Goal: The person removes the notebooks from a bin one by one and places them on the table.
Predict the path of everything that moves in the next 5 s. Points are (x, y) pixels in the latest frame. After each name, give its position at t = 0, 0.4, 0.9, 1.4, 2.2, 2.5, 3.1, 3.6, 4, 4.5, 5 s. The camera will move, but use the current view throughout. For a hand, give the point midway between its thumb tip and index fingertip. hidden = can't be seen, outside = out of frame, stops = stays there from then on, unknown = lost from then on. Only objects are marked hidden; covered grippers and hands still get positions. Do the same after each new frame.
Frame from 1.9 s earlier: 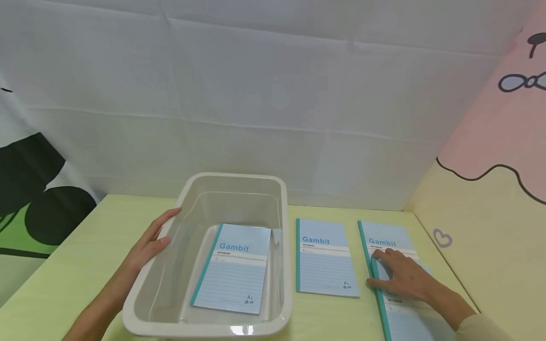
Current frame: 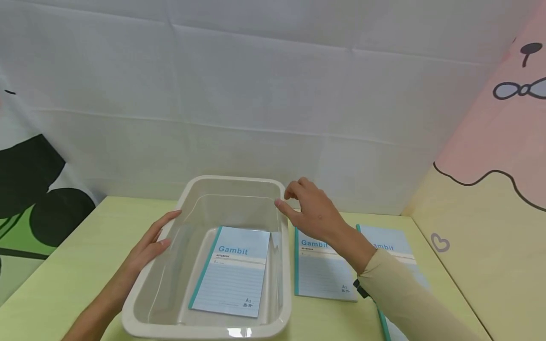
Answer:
right hand: (273, 203) (249, 201) (228, 195) (219, 184) (201, 183) (206, 201) (212, 223) (207, 243) (205, 247) (202, 253) (208, 249)

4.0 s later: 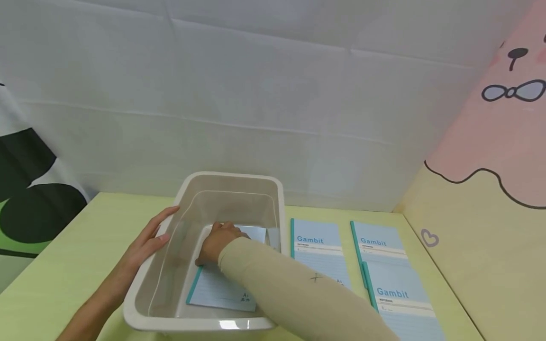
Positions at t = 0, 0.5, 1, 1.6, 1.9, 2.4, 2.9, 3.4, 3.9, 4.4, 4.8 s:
light blue Gambit notebook: (228, 266) (233, 268) (234, 269) (232, 271) (229, 269) (232, 257) (227, 249) (224, 241) (250, 218) (290, 229) (322, 236)
right hand: (202, 244) (198, 250) (204, 245) (204, 241) (199, 232) (203, 219) (209, 204) (212, 185) (240, 168) (270, 180) (293, 182)

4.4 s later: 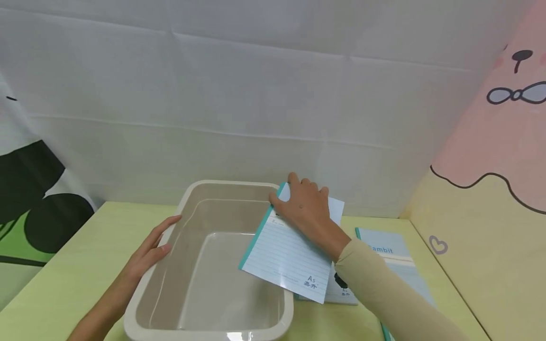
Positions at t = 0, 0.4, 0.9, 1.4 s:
light blue Gambit notebook: (295, 242) (329, 248) (347, 278) (336, 305)
right hand: (273, 190) (296, 192) (308, 226) (295, 262)

